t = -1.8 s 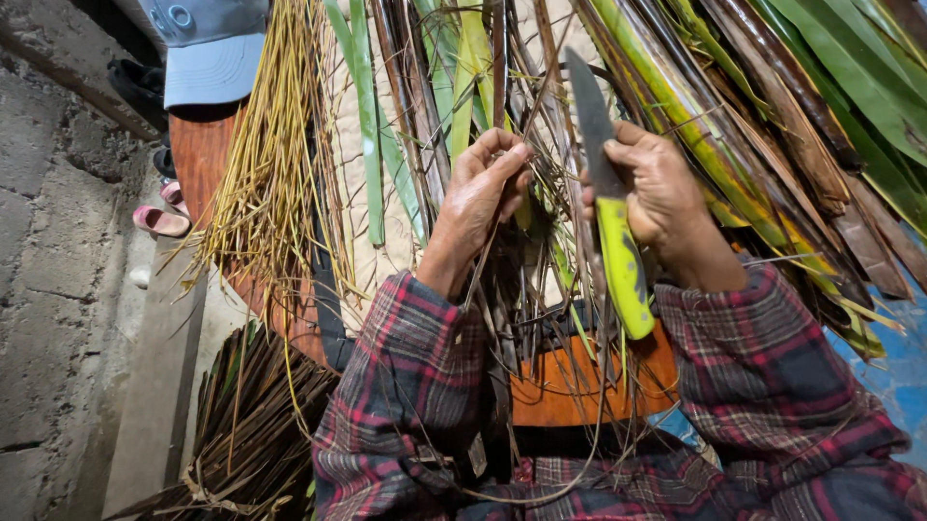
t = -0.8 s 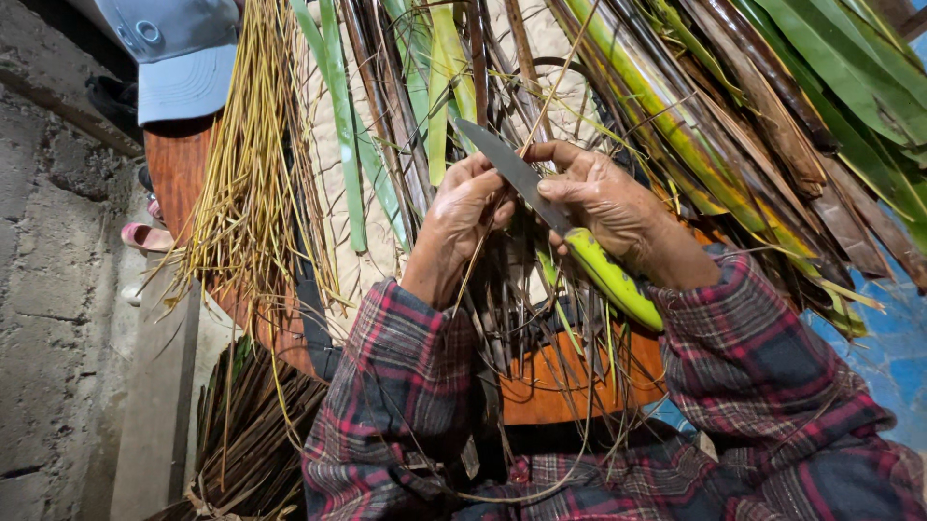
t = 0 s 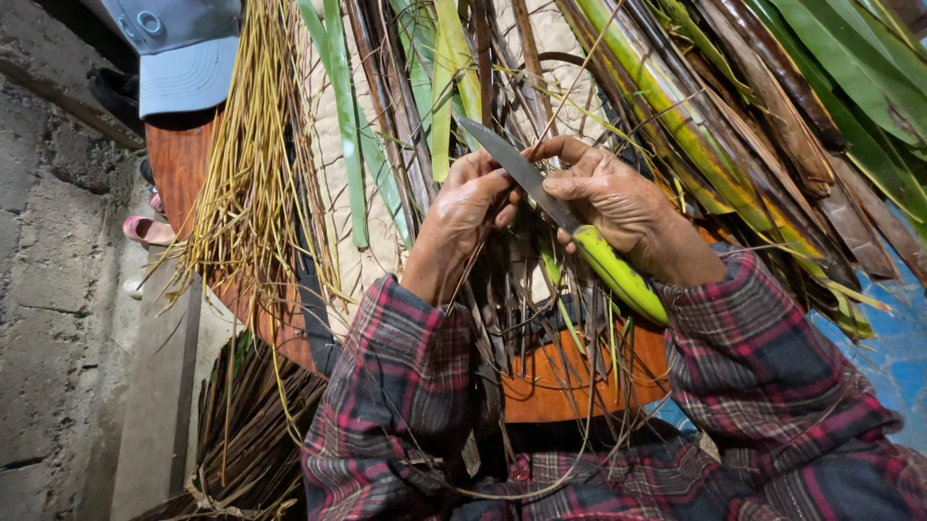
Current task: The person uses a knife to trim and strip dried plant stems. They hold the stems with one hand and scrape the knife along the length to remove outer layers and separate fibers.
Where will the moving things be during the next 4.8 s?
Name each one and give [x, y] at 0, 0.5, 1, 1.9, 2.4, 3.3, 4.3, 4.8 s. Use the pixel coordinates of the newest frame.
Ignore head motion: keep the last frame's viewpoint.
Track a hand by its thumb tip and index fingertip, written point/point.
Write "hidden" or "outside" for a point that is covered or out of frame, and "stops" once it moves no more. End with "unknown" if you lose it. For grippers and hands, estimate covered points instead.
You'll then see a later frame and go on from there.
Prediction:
knife with yellow-green handle: [569, 224] [574, 216] [618, 171] [577, 210] [576, 213] [571, 218] [631, 161] [574, 216]
thin dried plant stem: [526, 159] [533, 161] [549, 167] [529, 159] [526, 159] [541, 162] [570, 150] [546, 157]
left hand: [521, 173]/[525, 161] [529, 173]/[535, 159] [546, 179]/[533, 191] [527, 165]/[529, 165] [525, 161]/[537, 153] [535, 178]/[543, 162] [553, 174]/[545, 181] [545, 174]/[539, 183]
right hand: [541, 184]/[526, 153] [546, 176]/[538, 153] [598, 128]/[592, 109] [554, 162]/[540, 141] [548, 175]/[536, 150] [547, 180]/[538, 160] [617, 118]/[613, 103] [549, 178]/[544, 157]

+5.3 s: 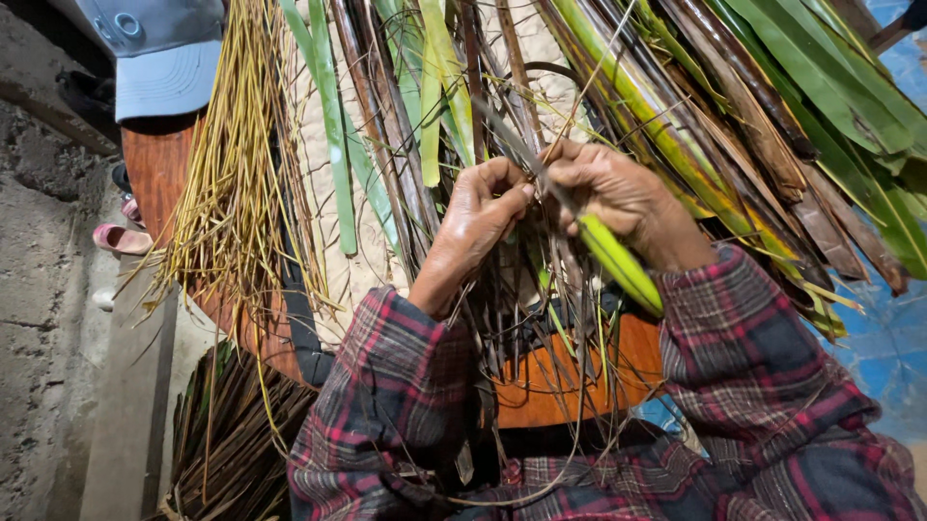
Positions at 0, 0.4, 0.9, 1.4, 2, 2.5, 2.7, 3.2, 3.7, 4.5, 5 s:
knife with yellow-green handle: [575, 210] [601, 176] [585, 193] [601, 190] [627, 172] [643, 152] [649, 146] [616, 152] [612, 162] [612, 160] [583, 187]
thin dried plant stem: [545, 162] [557, 153] [550, 155] [548, 146] [553, 132] [574, 125] [574, 126] [567, 144] [561, 143] stops
left hand: [530, 185]/[529, 187] [535, 192]/[532, 193] [536, 184]/[535, 180] [526, 178]/[526, 172] [518, 169]/[523, 172] [526, 175]/[527, 176] [527, 175]/[530, 178] [532, 186]/[536, 180] [526, 184]/[528, 184] [526, 188]/[531, 186] [525, 179]/[531, 179]
right hand: [549, 175]/[539, 161] [586, 134]/[580, 123] [568, 148]/[561, 130] [585, 142]/[575, 136] [628, 100]/[591, 116] [638, 118]/[637, 55] [643, 116]/[663, 40] [604, 135]/[625, 64] [607, 150]/[607, 71] [602, 158]/[604, 67] [573, 187]/[562, 103]

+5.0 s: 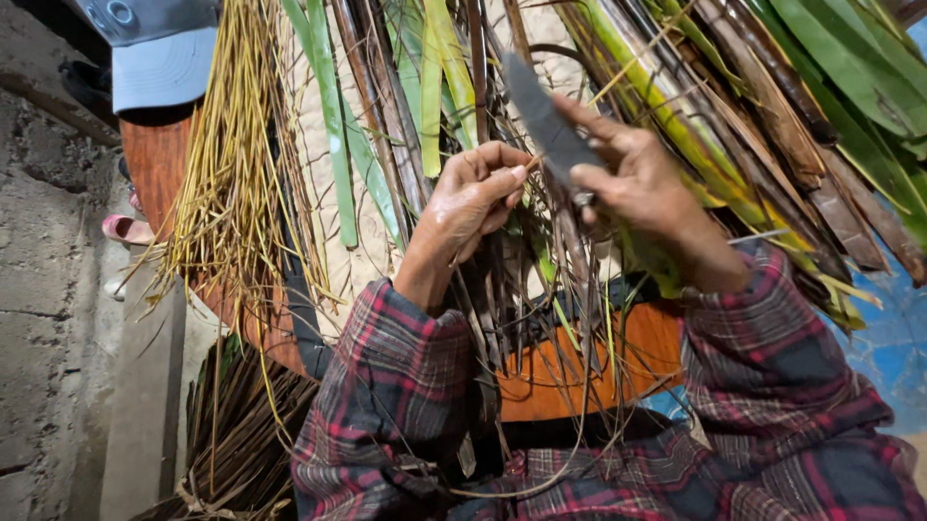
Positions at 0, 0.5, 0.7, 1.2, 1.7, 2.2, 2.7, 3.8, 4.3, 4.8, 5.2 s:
knife with yellow-green handle: [587, 177] [603, 165] [605, 166] [603, 169] [614, 150] [598, 166] [634, 140] [647, 138] [643, 137] [607, 157] [615, 169]
thin dried plant stem: [562, 133] [565, 128] [564, 129] [594, 136] [605, 110] [576, 117] [575, 112] [581, 109] [584, 113] [566, 120] [575, 114]
left hand: [527, 170]/[533, 169] [524, 179]/[538, 158] [524, 190]/[529, 166] [550, 191]/[563, 170] [551, 175]/[552, 191] [535, 167]/[538, 179] [528, 166]/[537, 174] [539, 165]/[539, 174] [538, 165]/[543, 181] [529, 164]/[529, 179] [535, 167]/[538, 169]
right hand: [577, 177]/[565, 90] [588, 164]/[577, 81] [585, 158]/[580, 84] [574, 148]/[570, 87] [592, 135]/[599, 63] [586, 148]/[580, 78] [622, 123]/[639, 40] [642, 107]/[662, 26] [639, 118]/[656, 31] [597, 144]/[591, 70] [595, 144]/[587, 108]

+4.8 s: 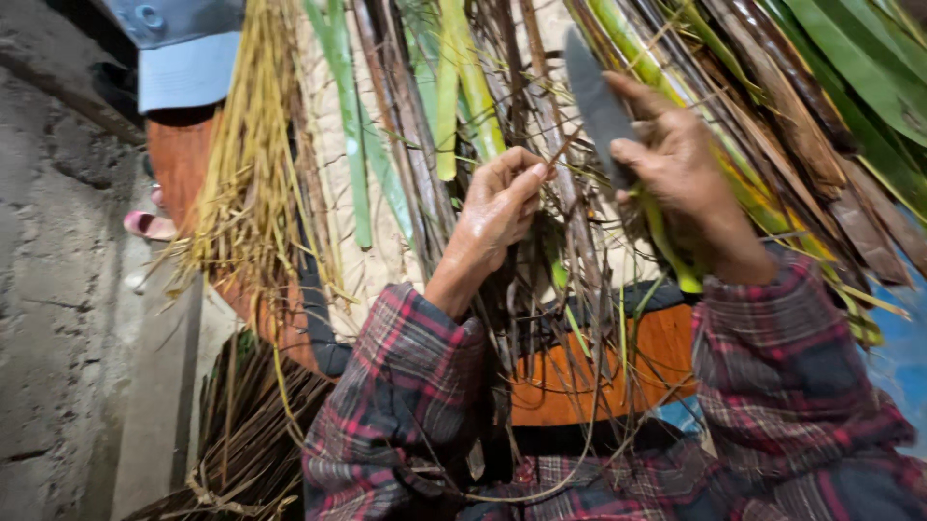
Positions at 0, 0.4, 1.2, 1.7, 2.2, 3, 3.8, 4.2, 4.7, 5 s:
knife with yellow-green handle: [626, 159] [634, 172] [606, 204] [622, 182] [614, 193] [615, 190] [610, 197] [607, 199] [597, 212] [603, 224]
thin dried plant stem: [585, 122] [595, 116] [564, 145] [565, 153] [575, 147] [550, 165] [548, 164] [547, 166] [536, 142] [532, 179]
left hand: [547, 165]/[546, 180] [552, 168]/[555, 171] [550, 176]/[549, 179] [551, 169]/[552, 170] [555, 187]/[551, 182] [420, 98]/[428, 74] [449, 177]/[412, 141] [448, 219]/[450, 190] [536, 176]/[542, 164] [529, 175]/[532, 184]
right hand: [616, 147]/[613, 72] [614, 146]/[607, 110] [584, 175]/[558, 138] [605, 150]/[593, 113] [587, 162]/[581, 126] [596, 159]/[587, 112] [585, 167]/[573, 124] [583, 171]/[572, 127] [570, 183]/[555, 137] [569, 193]/[549, 161]

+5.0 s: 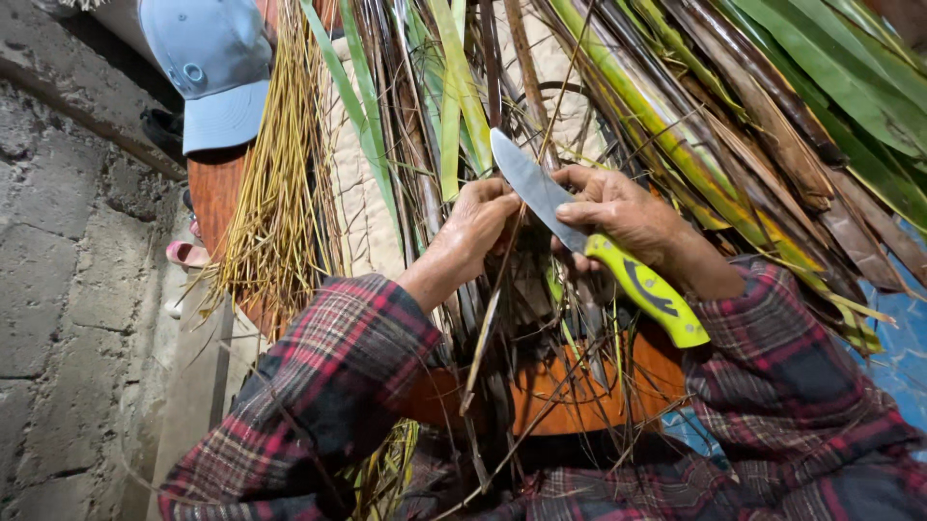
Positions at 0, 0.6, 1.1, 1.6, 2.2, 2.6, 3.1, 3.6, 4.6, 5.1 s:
knife with yellow-green handle: [591, 242] [578, 234] [581, 241] [579, 237] [569, 245] [574, 251] [573, 249] [599, 197] [551, 270] [564, 250]
thin dried plant stem: [524, 203] [520, 185] [518, 187] [523, 186] [527, 179] [526, 184] [524, 194] [531, 194] [515, 201] [516, 203]
left hand: [523, 198]/[527, 207] [508, 210]/[512, 214] [487, 248]/[492, 247] [485, 251]/[490, 248] [507, 229]/[511, 226] [517, 215]/[524, 221] [508, 238]/[508, 239] [490, 269]/[489, 276] [502, 227]/[507, 235] [501, 236]/[507, 246]
right hand: [557, 215]/[539, 186] [558, 206]/[534, 185] [553, 218]/[528, 180] [551, 223]/[536, 175] [542, 221]/[527, 178] [544, 223]/[520, 194] [540, 226]/[529, 197] [575, 162]/[567, 140] [519, 241]/[504, 216] [531, 225]/[520, 199]

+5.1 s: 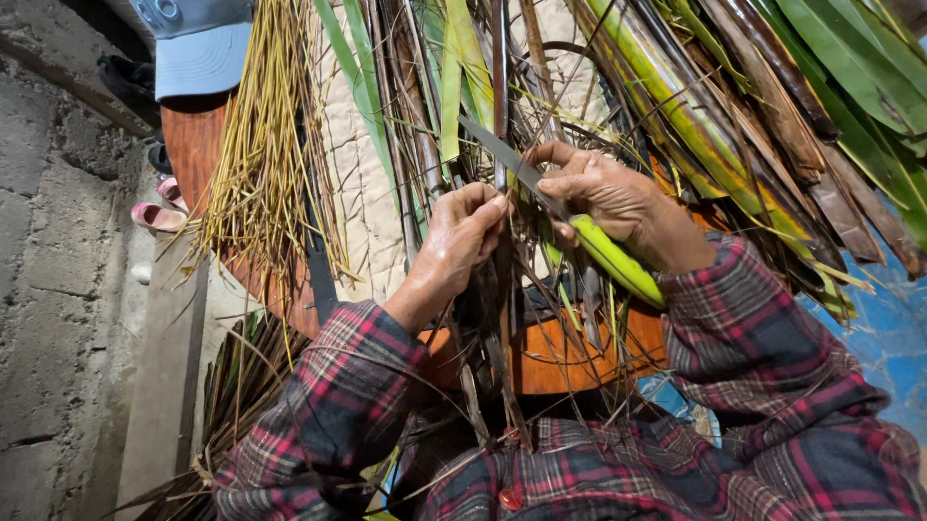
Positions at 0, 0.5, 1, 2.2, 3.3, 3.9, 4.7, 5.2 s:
knife with yellow-green handle: [568, 214] [586, 197] [559, 224] [553, 233] [614, 165] [562, 217] [572, 211] [567, 226]
thin dried plant stem: [521, 165] [529, 166] [537, 170] [532, 174] [553, 170] [535, 165] [536, 162] [534, 173]
left hand: [504, 199]/[510, 209] [506, 211]/[517, 200] [525, 196]/[528, 189] [524, 197]/[518, 201] [511, 236]/[510, 240] [513, 200]/[516, 206] [513, 204]/[518, 210] [510, 209]/[512, 219]
right hand: [537, 187]/[525, 161] [573, 159]/[552, 135] [534, 195]/[529, 174] [529, 206]/[525, 184] [595, 130]/[595, 120] [539, 189]/[532, 170] [545, 186]/[539, 165] [543, 187]/[524, 165]

